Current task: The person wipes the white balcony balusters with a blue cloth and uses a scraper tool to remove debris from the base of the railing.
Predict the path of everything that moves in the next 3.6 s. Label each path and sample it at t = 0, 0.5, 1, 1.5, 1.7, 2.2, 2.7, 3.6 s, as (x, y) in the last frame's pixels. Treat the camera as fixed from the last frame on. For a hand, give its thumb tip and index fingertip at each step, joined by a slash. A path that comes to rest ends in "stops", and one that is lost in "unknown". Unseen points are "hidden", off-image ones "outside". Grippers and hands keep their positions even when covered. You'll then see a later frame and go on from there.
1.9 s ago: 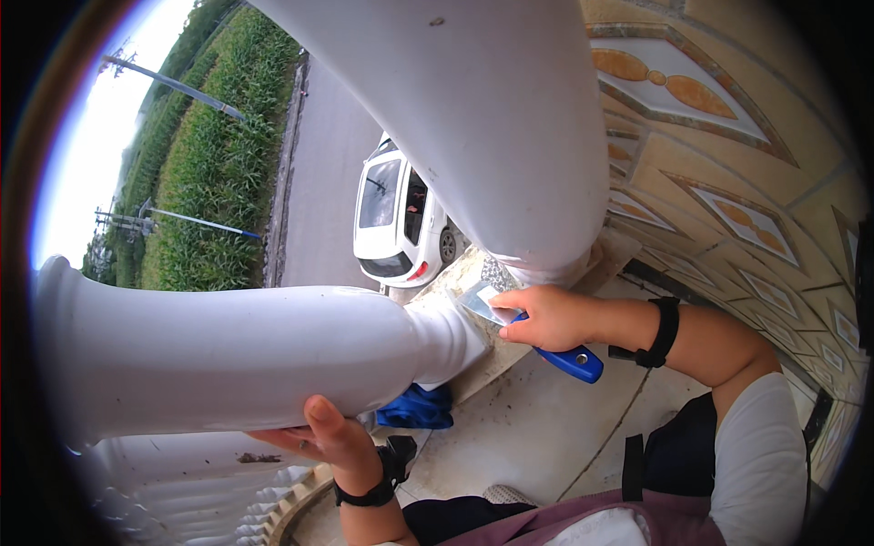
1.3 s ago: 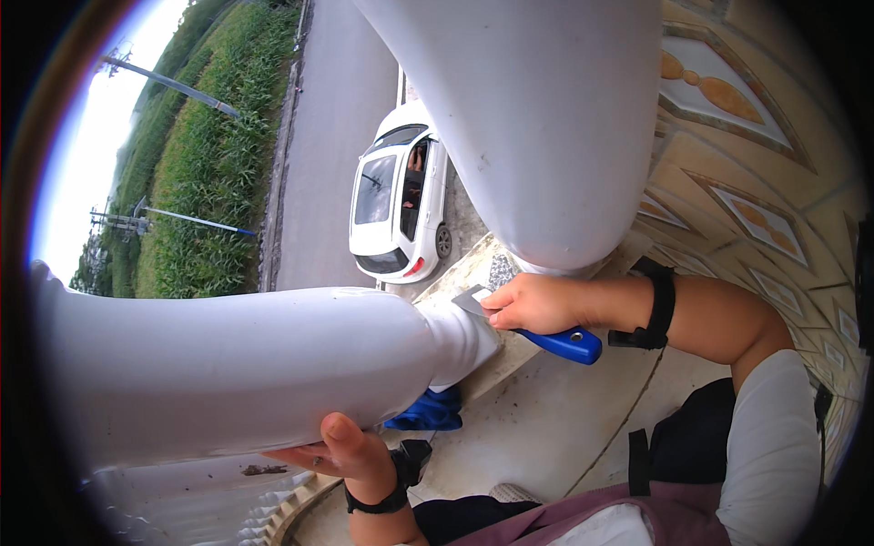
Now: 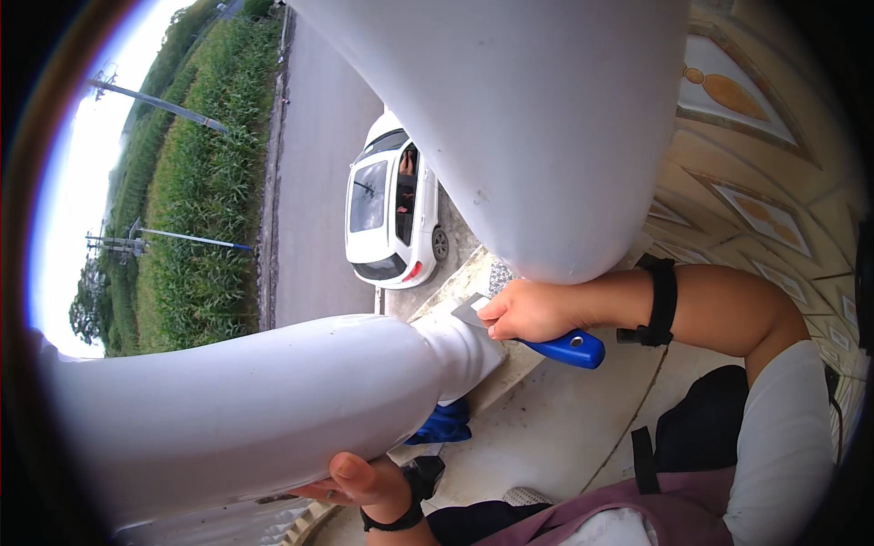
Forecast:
blue-handled metal scraper: (526, 332) (521, 327) (530, 336) (523, 339) (514, 337) (512, 344) (463, 320) (450, 302)
left hand: (329, 465)/(239, 438) (335, 461)/(239, 434) (328, 461)/(230, 435) (316, 463)/(226, 428) (314, 466)/(224, 435) (318, 468)/(221, 433) (318, 466)/(224, 430) (320, 450)/(232, 414)
right hand: (487, 335)/(504, 331) (512, 337)/(496, 318) (517, 342)/(511, 328) (495, 330)/(461, 327) (491, 330)/(458, 329) (492, 353)/(464, 330) (479, 330)/(469, 325) (469, 313)/(468, 313)

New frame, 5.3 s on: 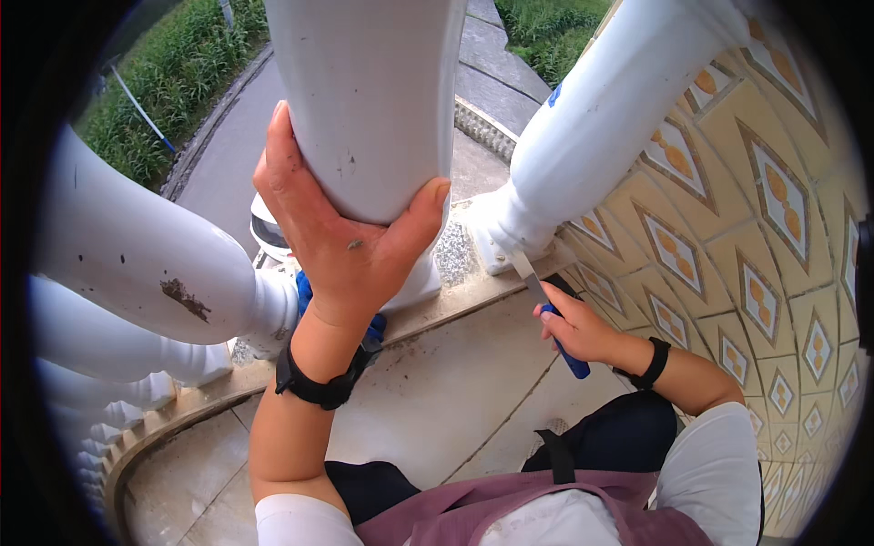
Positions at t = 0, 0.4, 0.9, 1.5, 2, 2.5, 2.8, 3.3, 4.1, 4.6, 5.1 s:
blue-handled metal scraper: (549, 311) (548, 314) (541, 326) (520, 322) (507, 318) (500, 318) (504, 317) (492, 310) (526, 330) (541, 322) (568, 288)
left hand: (437, 184)/(294, 109) (432, 168)/(296, 92) (431, 172)/(283, 98) (454, 167)/(283, 89) (439, 186)/(283, 91) (514, 302)/(495, 277) (488, 280)/(506, 295) (473, 273)/(491, 285) (518, 296)/(525, 307) (533, 287)/(537, 295) (550, 279)/(568, 290)
right hand: (542, 318)/(538, 279) (549, 306)/(537, 305) (536, 316)/(532, 324) (507, 306)/(509, 315) (498, 303)/(499, 312) (499, 300)/(494, 300) (497, 302)/(494, 301) (481, 291)/(479, 290) (527, 311)/(523, 322) (536, 306)/(534, 311) (573, 302)/(572, 289)

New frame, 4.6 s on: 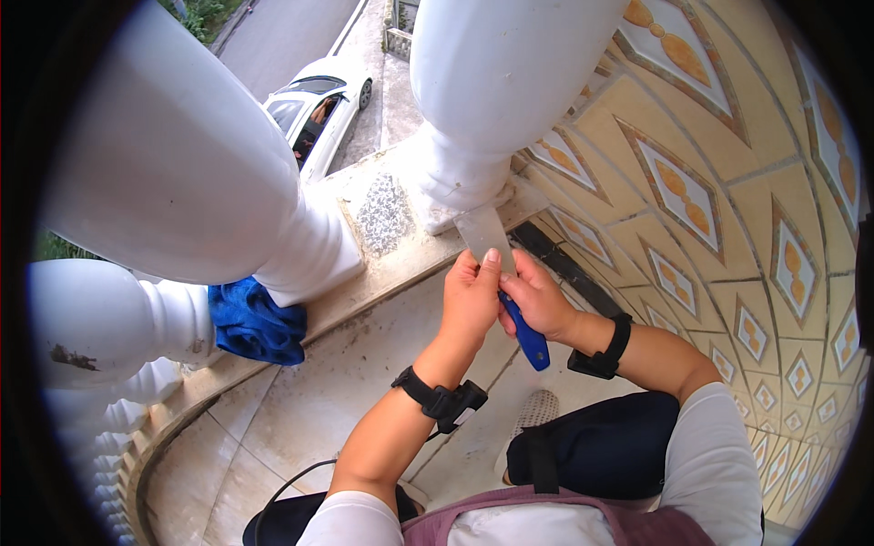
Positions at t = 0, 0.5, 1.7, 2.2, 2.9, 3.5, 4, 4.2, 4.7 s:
blue-handled metal scraper: (505, 289) (537, 244) (528, 264) (494, 296) (485, 295) (476, 297) (453, 275) (503, 303) (482, 282)
left hand: (491, 245)/(499, 255) (511, 234)/(539, 246) (500, 237)/(509, 252) (473, 261)/(473, 276) (465, 259)/(464, 270) (455, 259)/(453, 273) (430, 248)/(431, 260) (488, 270)/(480, 286) (482, 241)/(471, 251)
right hand: (496, 269)/(495, 276) (544, 264)/(543, 245) (522, 259)/(511, 255) (489, 280)/(481, 286) (484, 277)/(470, 284) (472, 277)/(467, 287) (448, 266)/(447, 274) (501, 286)/(493, 296) (484, 257)/(470, 269)

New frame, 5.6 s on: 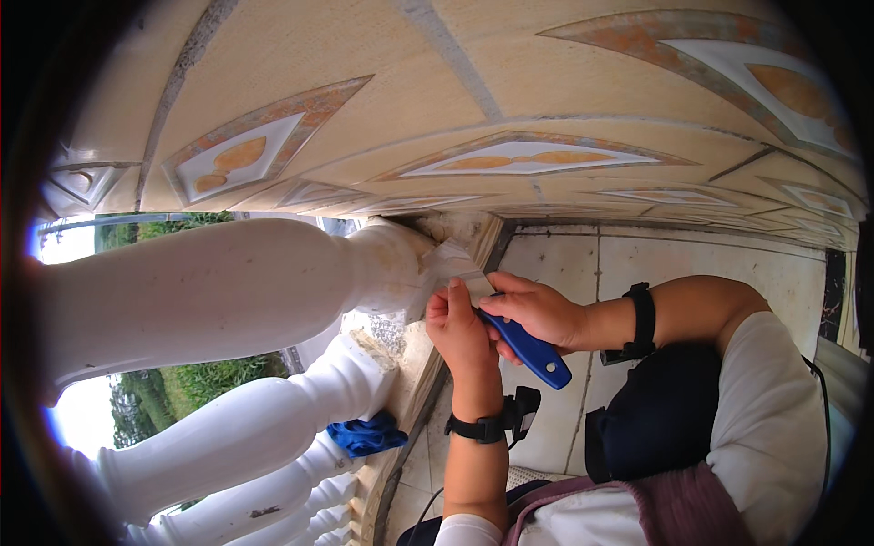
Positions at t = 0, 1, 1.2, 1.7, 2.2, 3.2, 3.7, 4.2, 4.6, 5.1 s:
blue-handled metal scraper: (489, 311) (487, 307) (482, 293) (483, 301) (487, 315) (473, 287) (478, 298) (484, 288) (485, 268) (489, 253)
left hand: (453, 280)/(467, 301) (449, 272)/(462, 292) (442, 257)/(455, 279) (445, 265)/(461, 284) (446, 281)/(462, 298) (461, 277)/(471, 268) (458, 290)/(466, 272) (468, 282)/(483, 272) (479, 285)/(491, 272) (471, 331)/(475, 322)
right hand: (484, 301)/(495, 308) (475, 289)/(485, 303) (466, 275)/(479, 288) (470, 286)/(480, 294) (474, 301)/(483, 307) (491, 311)/(467, 276) (496, 319)/(462, 291) (500, 315)/(474, 278) (491, 296)/(485, 276) (496, 268)/(490, 247)

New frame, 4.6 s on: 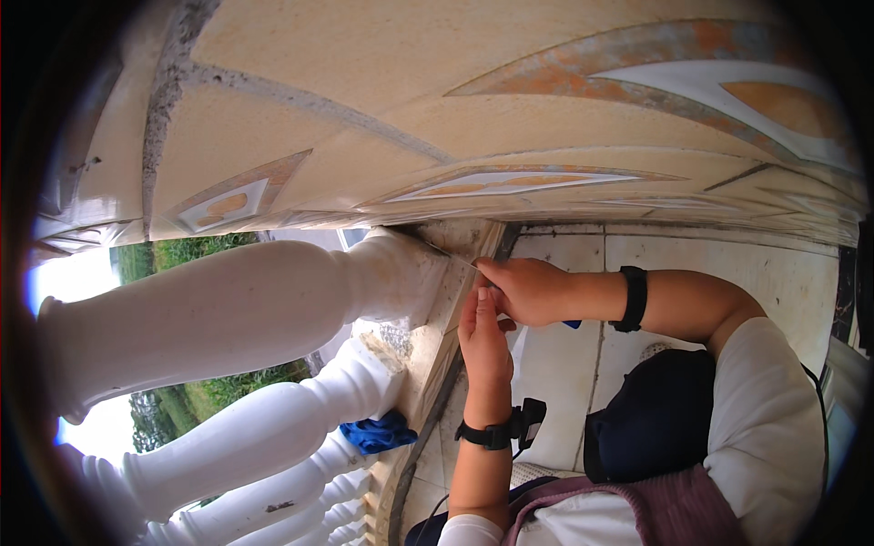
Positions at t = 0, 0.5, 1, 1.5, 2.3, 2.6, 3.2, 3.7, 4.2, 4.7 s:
blue-handled metal scraper: (486, 273) (488, 260) (553, 271) (553, 272) (489, 262) (485, 249) (534, 254) (531, 264) (526, 269) (450, 305)
left hand: (479, 291)/(492, 276) (472, 336)/(477, 326) (480, 235)/(453, 219) (487, 255)/(483, 240) (328, 332)/(322, 325) (441, 331)/(438, 322) (462, 270)/(450, 249) (474, 280)/(468, 270) (451, 308)/(454, 294) (343, 335)/(310, 316)
right hand: (491, 301)/(486, 280) (494, 275)/(489, 253) (556, 292)/(548, 261) (557, 288)/(547, 262) (497, 281)/(477, 255) (489, 265)/(472, 244) (540, 276)/(522, 245) (538, 283)/(520, 253) (536, 289)/(515, 263) (475, 332)/(444, 305)

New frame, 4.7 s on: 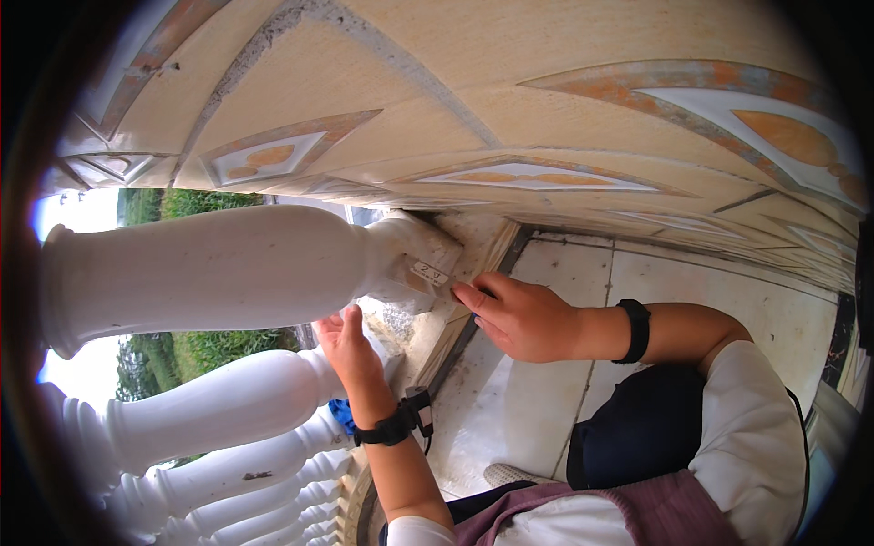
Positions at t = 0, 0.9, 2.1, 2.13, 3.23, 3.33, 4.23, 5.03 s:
blue-handled metal scraper: (464, 292) (485, 262) (433, 298) (434, 294) (462, 249) (461, 248) (437, 322) (489, 281)
left hand: (353, 308)/(323, 285) (459, 247)/(474, 251) (413, 280)/(409, 272) (412, 282)/(408, 271) (428, 469)/(422, 445) (428, 466)/(430, 453) (446, 477)/(441, 456) (445, 482)/(439, 461)
right hand: (484, 322)/(459, 291) (505, 276)/(466, 255) (427, 320)/(411, 274) (426, 321)/(410, 274) (445, 262)/(431, 238) (447, 271)/(435, 241) (426, 343)/(430, 290) (488, 304)/(472, 265)

